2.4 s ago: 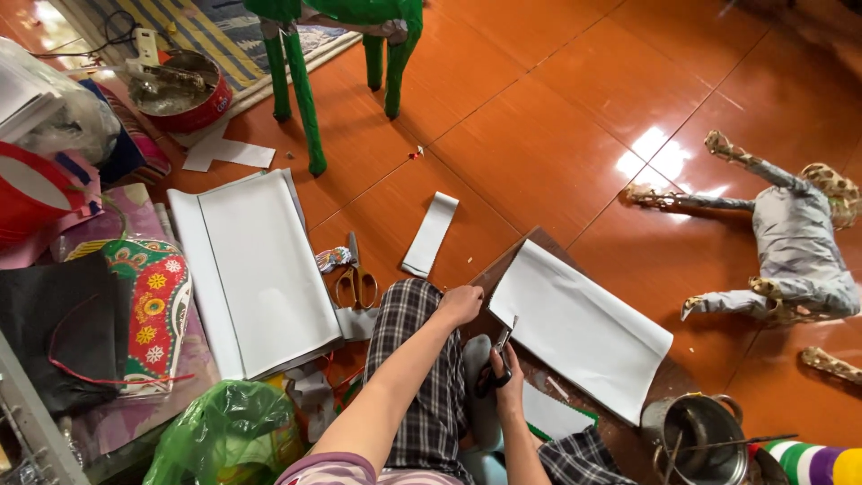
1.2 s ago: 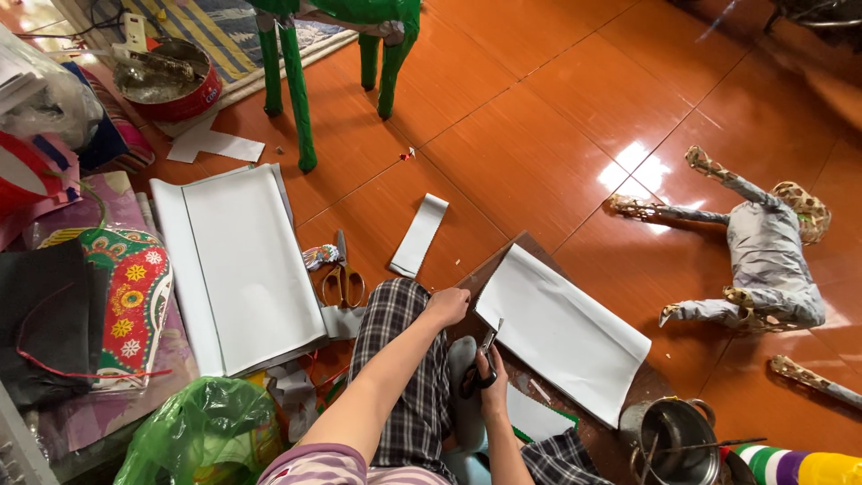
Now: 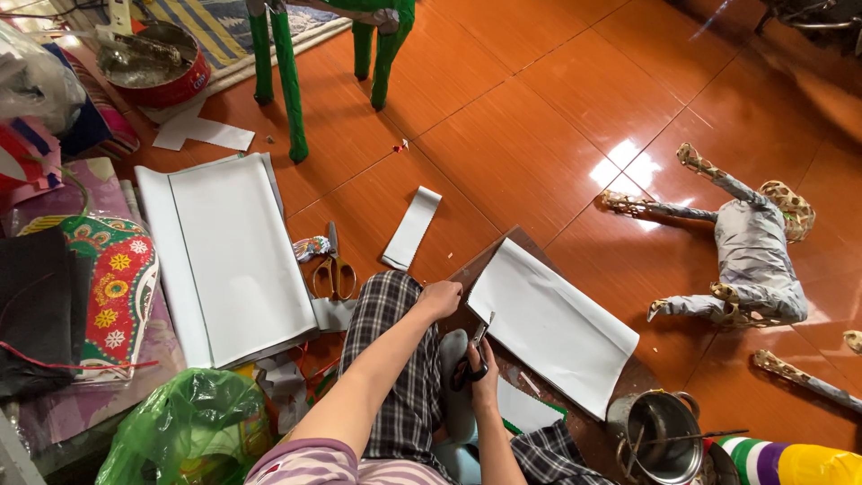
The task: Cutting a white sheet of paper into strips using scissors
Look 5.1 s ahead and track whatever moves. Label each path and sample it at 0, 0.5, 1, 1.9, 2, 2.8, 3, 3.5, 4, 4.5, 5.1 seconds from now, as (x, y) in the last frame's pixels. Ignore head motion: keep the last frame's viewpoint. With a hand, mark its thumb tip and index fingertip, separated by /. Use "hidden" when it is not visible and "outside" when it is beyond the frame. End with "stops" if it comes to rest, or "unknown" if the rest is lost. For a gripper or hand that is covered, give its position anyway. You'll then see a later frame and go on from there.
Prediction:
black-handled pinking scissors: (475, 349) (482, 353) (485, 352) (490, 336) (487, 335) (519, 308) (517, 308) (523, 294) (526, 275) (517, 280) (532, 368)
folded white paper sheet: (552, 325) (552, 325) (557, 318) (567, 311) (566, 311) (570, 326) (568, 326) (567, 325) (563, 323) (568, 324) (563, 331)
white zigzag-edged paper strip: hidden hidden hidden hidden hidden hidden hidden hidden (491, 285) (496, 283) (403, 231)
left hand: (455, 293)/(457, 298) (460, 289)/(458, 282) (481, 293)/(474, 293) (488, 308)/(480, 271) (488, 305)/(482, 269) (497, 311)/(498, 275) (493, 308)/(495, 275) (498, 308)/(501, 274) (483, 302)/(486, 271) (488, 301)/(489, 268) (415, 250)/(407, 213)
right hand: (470, 343)/(482, 336) (479, 349)/(489, 342) (481, 352)/(490, 345) (482, 333)/(495, 328) (481, 335)/(492, 329) (516, 304)/(518, 304) (507, 294)/(516, 296) (514, 277)/(525, 282) (510, 263)/(522, 265) (500, 280)/(524, 276) (511, 376)/(536, 362)

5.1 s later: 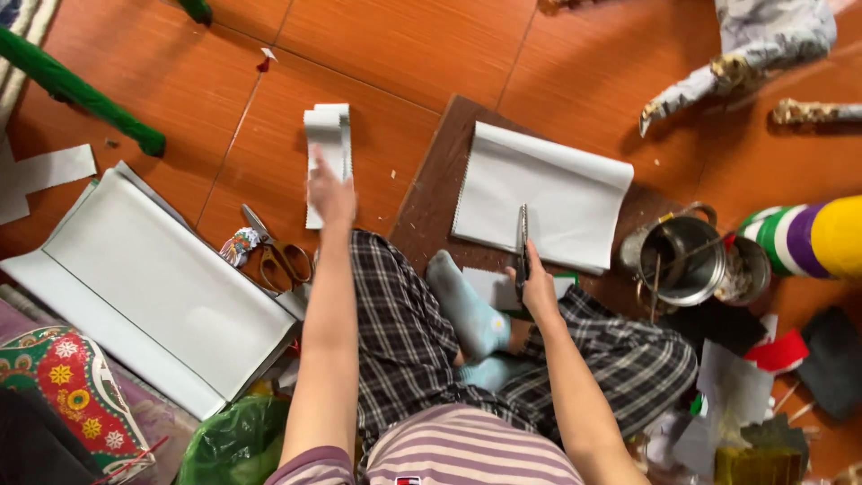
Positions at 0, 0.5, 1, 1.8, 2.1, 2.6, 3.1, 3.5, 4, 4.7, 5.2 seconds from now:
black-handled pinking scissors: (521, 251) (519, 257) (574, 170) (495, 300) (491, 277) (483, 279) (484, 265) (491, 241) (503, 218) (501, 194) (495, 195)
folded white paper sheet: (541, 197) (545, 199) (549, 196) (547, 198) (542, 201) (545, 204) (544, 213) (542, 218) (547, 219) (555, 219) (557, 219)
white zigzag-edged paper strip: hidden hidden hidden hidden hidden hidden hidden hidden hidden (482, 196) (465, 183)
left hand: (349, 180)/(313, 146) (467, 227)/(453, 225) (470, 233)/(462, 223) (482, 237)/(465, 219) (466, 242)/(451, 219) (478, 242)/(460, 214) (482, 227)/(458, 190) (479, 233)/(460, 193) (492, 241)/(477, 195) (482, 231)/(469, 185) (460, 214)/(446, 172)
right hand: (502, 270)/(524, 241) (503, 277)/(525, 248) (551, 196)/(576, 166) (488, 309)/(493, 288) (485, 279)/(490, 267) (470, 286)/(485, 262) (470, 265)/(484, 246) (474, 245)/(488, 232) (489, 211)/(503, 201) (482, 199)/(505, 180) (478, 203)/(500, 181)

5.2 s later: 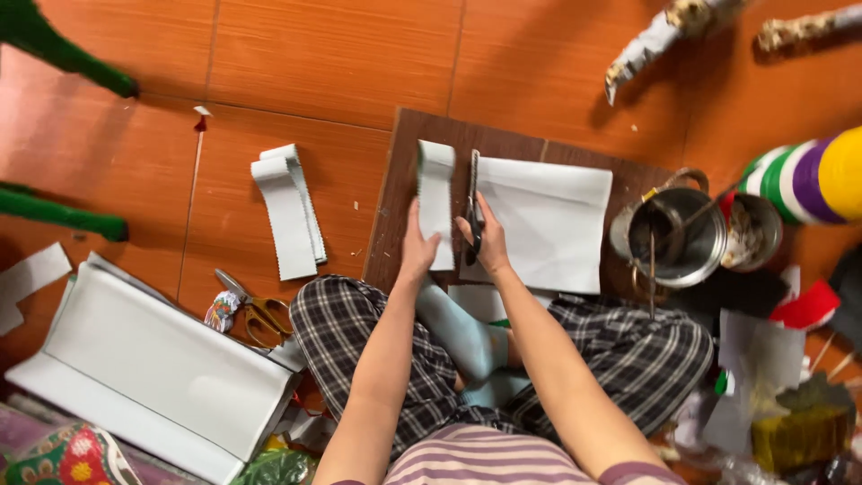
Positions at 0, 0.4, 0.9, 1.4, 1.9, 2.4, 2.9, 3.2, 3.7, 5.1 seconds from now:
black-handled pinking scissors: (473, 206) (473, 206) (478, 207) (528, 261) (507, 310) (483, 299) (484, 283) (478, 286) (480, 268) (488, 218)
folded white paper sheet: (541, 224) (541, 224) (541, 224) (537, 221) (504, 195) (512, 208) (519, 224) (517, 224) (519, 237) (532, 239)
white zigzag-edged paper strip: (435, 205) (279, 203) (282, 215) stops
left hand: (438, 236)/(415, 195) (297, 234)/(256, 199) (415, 232)/(412, 217) (476, 247)/(465, 245) (461, 246)/(444, 214) (463, 257)/(442, 221) (470, 261)/(450, 229) (468, 253)/(444, 219) (472, 259)/(453, 219) (471, 261)/(461, 219)
right hand: (456, 218)/(475, 189) (454, 218)/(472, 189) (461, 220)/(479, 189) (510, 280)/(533, 250) (491, 343)/(505, 295) (472, 311)/(482, 281) (477, 283)/(485, 265) (462, 291)/(477, 266) (461, 269)/(476, 245) (471, 224)/(492, 200)

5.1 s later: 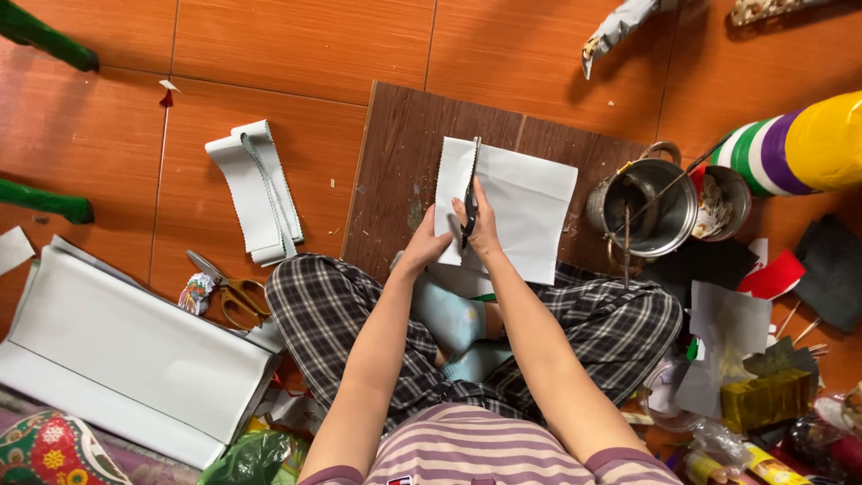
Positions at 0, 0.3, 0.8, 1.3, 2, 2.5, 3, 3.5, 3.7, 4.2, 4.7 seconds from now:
black-handled pinking scissors: (470, 193) (472, 195) (474, 196) (468, 196) (526, 258) (530, 266) (521, 268) (511, 268) (512, 265) stops
folded white paper sheet: (513, 212) (516, 212) (518, 223) (518, 223) (518, 231) (526, 237) (460, 216) (463, 205) stops
white zigzag-edged paper strip: (453, 199) (452, 199) (252, 194) (250, 212) stops
left hand: (454, 236)/(443, 195) (456, 239)/(444, 198) (262, 232)/(225, 196) (448, 242)/(441, 236) (455, 266)/(449, 241) (490, 260)/(468, 236) (440, 259)/(415, 219) (443, 245)/(413, 216) (444, 248)/(412, 218) stops
right hand: (453, 198)/(473, 175) (457, 199)/(476, 173) (462, 202)/(481, 181) (456, 203)/(473, 181) (502, 261)/(531, 246) (509, 267)/(534, 249) (504, 271)/(535, 253) (498, 273)/(516, 252) stops

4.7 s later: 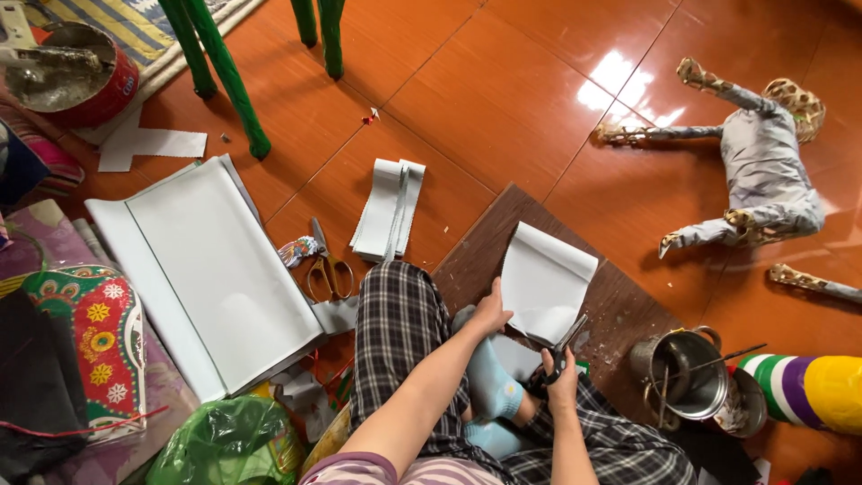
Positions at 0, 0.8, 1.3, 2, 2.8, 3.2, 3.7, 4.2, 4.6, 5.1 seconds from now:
black-handled pinking scissors: (560, 349) (559, 352) (559, 355) (558, 352) (522, 428) (500, 414) (515, 426) (516, 422) (510, 400) (511, 376)
folded white paper sheet: (545, 283) (546, 287) (546, 288) (546, 285) (535, 294) (534, 296) (534, 296) (533, 292) (535, 292) (540, 285)
right hand: (545, 349)/(564, 344) (545, 353)/(564, 347) (544, 354)/(566, 349) (542, 352)/(563, 347) (523, 423)/(510, 419) (507, 413)/(494, 407) (528, 419)/(509, 413) (518, 427)/(517, 409) (512, 403)/(520, 390) (512, 383)/(522, 365)

